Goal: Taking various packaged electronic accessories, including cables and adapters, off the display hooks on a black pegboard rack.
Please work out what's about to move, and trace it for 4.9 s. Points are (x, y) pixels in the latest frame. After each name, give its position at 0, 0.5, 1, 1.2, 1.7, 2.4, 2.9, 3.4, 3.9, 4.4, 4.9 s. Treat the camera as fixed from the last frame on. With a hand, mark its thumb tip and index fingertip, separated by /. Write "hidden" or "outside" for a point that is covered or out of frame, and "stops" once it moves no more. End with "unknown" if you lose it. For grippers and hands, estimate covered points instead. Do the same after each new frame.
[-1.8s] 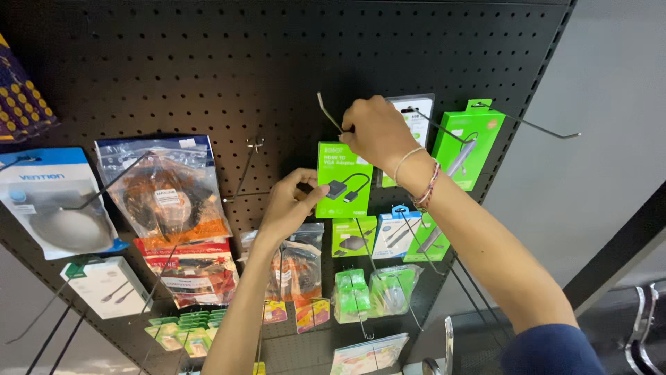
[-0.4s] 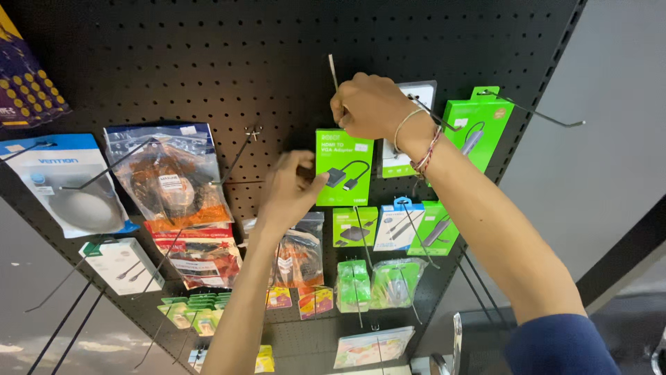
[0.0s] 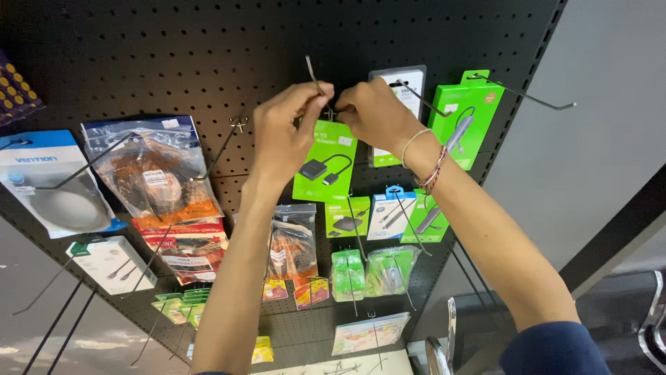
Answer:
green HDMI to VGA adapter box: (326, 162) (325, 165) (330, 161) (326, 161) (326, 161) (341, 161) (334, 163) (333, 156) (343, 161) (339, 161) (334, 159)
metal pegboard hook with silver bracket: (317, 85) (336, 86) (353, 58) (360, 64) (362, 72) (362, 92) (355, 106) (352, 114) (362, 81) (349, 65) (339, 71)
left hand: (321, 97)/(334, 88) (334, 96)/(344, 96) (341, 80)/(352, 74) (329, 93)/(351, 91) (348, 88)/(357, 87) (337, 96)/(359, 92) (337, 116)/(343, 110) (323, 150)/(299, 114) (334, 148)/(323, 136) (331, 150)/(322, 150) (324, 150)/(318, 148)
right hand: (339, 114)/(336, 114) (343, 116)/(336, 116) (347, 106)/(357, 105) (350, 106)/(360, 118) (339, 106)/(357, 119) (342, 104)/(349, 115) (355, 107)/(360, 121) (331, 117)/(327, 107) (332, 108)/(335, 111) (330, 97)/(333, 104) (325, 100)/(342, 113)

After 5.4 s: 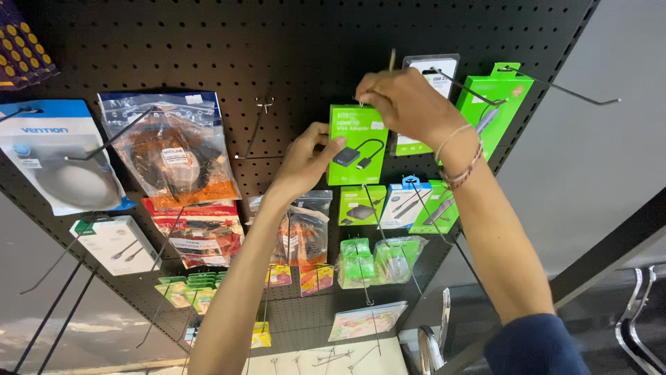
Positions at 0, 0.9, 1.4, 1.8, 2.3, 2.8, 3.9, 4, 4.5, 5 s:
metal pegboard hook with silver bracket: (387, 75) (377, 113) (376, 124) stops
white USB 2.0 hub blister pack: (432, 89) (432, 89) (432, 89) (432, 89) (432, 89) (432, 89) (436, 136) (430, 137) (419, 129) (417, 131)
black metal pegboard hook: (468, 91) (468, 91) (468, 91) (468, 91) (468, 91) (465, 90) (460, 67) (462, 65) (451, 72) (438, 121)
left hand: (343, 138)/(340, 137) (344, 145)/(347, 139) (346, 139)/(331, 105) (355, 130)/(343, 99) (353, 124)/(354, 105) (396, 169)/(392, 174) (440, 151)/(408, 155) (433, 152)/(402, 157) (424, 143)/(394, 154) (421, 150)/(394, 164)
right hand: (366, 94)/(362, 105) (367, 102)/(362, 107) (359, 116)/(356, 93) (365, 130)/(363, 121) (381, 142)/(375, 115) (461, 124)/(444, 126) (476, 64)/(473, 78) (475, 72)/(467, 82) (462, 79)/(456, 87) (478, 130)/(477, 111)

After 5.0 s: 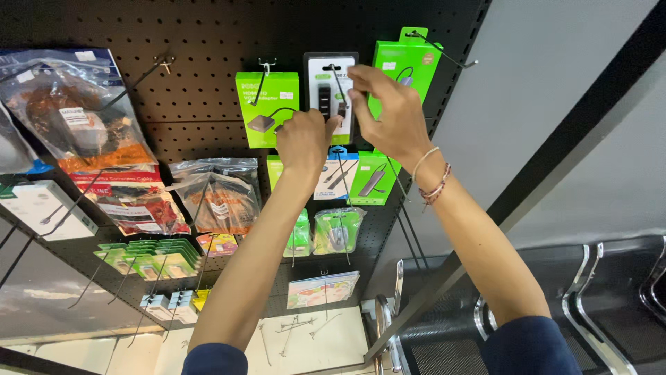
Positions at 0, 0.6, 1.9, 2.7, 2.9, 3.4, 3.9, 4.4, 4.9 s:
tall green USB-C hub box: (401, 83) (397, 87) (402, 111) (399, 111) (398, 108) (394, 110) (390, 109) (390, 110) (396, 108)
long metal pegboard hook: (443, 52) (452, 44) (457, 38) (451, 39) (444, 38) (446, 40) (432, 79) (431, 84) (436, 58)
left hand: (340, 119)/(313, 132) (393, 106)/(367, 109) (400, 126)/(369, 136) (394, 125)/(363, 134) (391, 123)/(363, 132) (389, 124)/(363, 131) (385, 124)/(356, 137) (383, 132)/(355, 143) (383, 130)/(358, 127)
right hand: (354, 93)/(351, 73) (449, 41)/(437, 43) (449, 34)/(440, 51) (441, 40)/(432, 55) (446, 29)/(432, 47) (440, 38)/(431, 55) (427, 78)/(419, 78) (432, 89)/(422, 85) (435, 63)/(423, 60)

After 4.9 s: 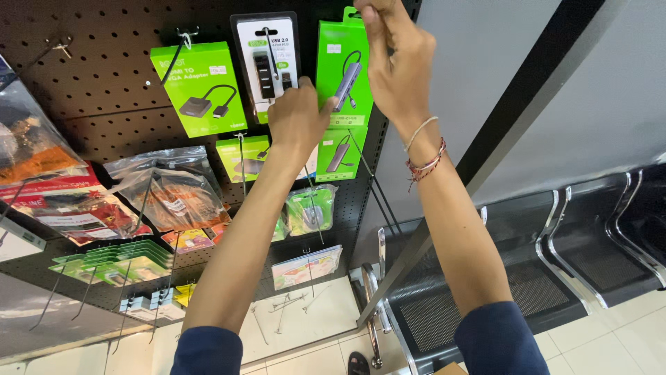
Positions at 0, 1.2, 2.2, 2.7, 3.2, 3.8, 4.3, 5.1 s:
tall green USB-C hub box: (344, 72) (343, 71) (359, 90) stops
long metal pegboard hook: (375, 6) (378, 24) hidden hidden (380, 56) stops
thin metal pegboard hook: (362, 157) (362, 157) (363, 154) (362, 132) (362, 130) (375, 143) (375, 146) (364, 128)
left hand: (335, 98)/(308, 98) (329, 104)/(304, 113) (368, 179)/(370, 187) (335, 186)/(331, 174) (340, 177)/(316, 184) (347, 176)/(332, 187) (346, 170)/(331, 186) (340, 169)/(338, 185)
right hand: (368, 11)/(356, 9) (369, 39)/(374, 17) (362, 164)/(360, 143) (362, 130)/(351, 125) (362, 130)/(350, 127) (373, 143)/(363, 139) (371, 145)/(361, 138) (365, 128)/(356, 123)

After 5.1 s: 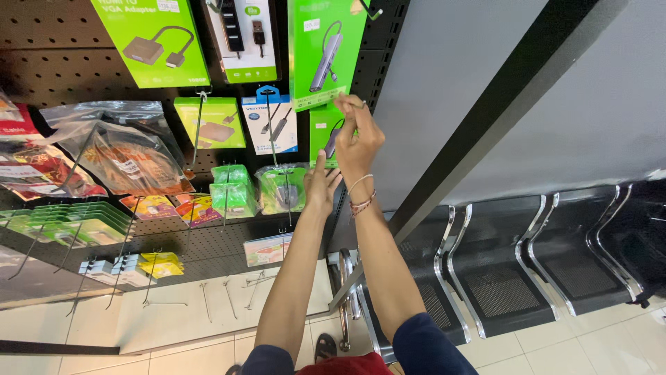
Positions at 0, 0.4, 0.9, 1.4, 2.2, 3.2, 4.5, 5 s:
tall green USB-C hub box: (328, 50) (328, 50) (328, 50) (328, 50) (328, 50) (328, 50) (335, 12) outside
long metal pegboard hook: (366, 8) (366, 8) (366, 8) (366, 8) (366, 8) (366, 8) outside outside
thin metal pegboard hook: (351, 104) (345, 116) (348, 131) (352, 137) (346, 138) stops
left hand: (323, 150)/(321, 167) (322, 148)/(322, 163) (331, 168)/(330, 166) (335, 126)/(346, 132) (317, 112)/(312, 87) (317, 127)/(308, 111) (346, 57)/(305, 5) (349, 52)/outside
right hand: (351, 105)/(341, 96) (346, 125)/(339, 120) (350, 141)/(355, 123) (346, 135)/(348, 112) (333, 125)/(362, 94) (360, 122)/(369, 92) outside outside

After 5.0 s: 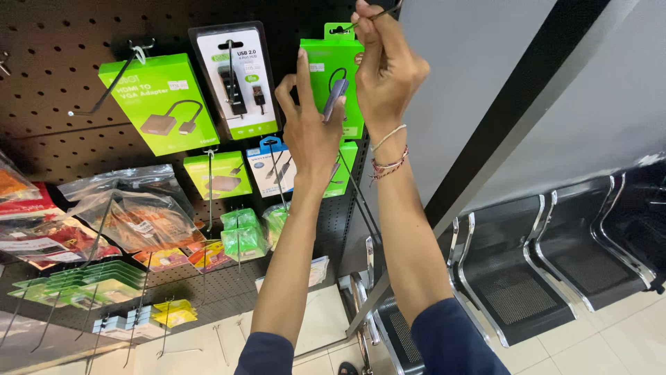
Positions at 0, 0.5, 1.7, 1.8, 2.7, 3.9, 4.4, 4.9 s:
white USB 2.0 hub blister pack: (237, 83) (237, 83) (239, 77) (240, 79) (256, 80) (260, 81) (255, 72) (257, 79)
black metal pegboard hook: (231, 71) (231, 71) (216, 63) (226, 67) (225, 15) (255, 38) (237, 2) (258, 68)
tall green USB-C hub box: (333, 87) (331, 82) (196, 135) stops
long metal pegboard hook: (375, 17) (378, 42) (359, 67) stops
left hand: (341, 100)/(301, 55) (330, 84)/(296, 59) (265, 108)/(222, 79) (249, 101)/(221, 71) (267, 112)/(238, 72) (273, 108)/(244, 76) (268, 103)/(243, 65) (266, 112)/(246, 92)
right hand: (372, 23)/(362, 10) (365, 49)/(361, 34) (215, 62)/(209, 56) (235, 76)/(201, 60) (214, 4)/(209, 18) (248, 40)/(229, 51) (231, 6)/(217, 26) (269, 92)/(252, 48)

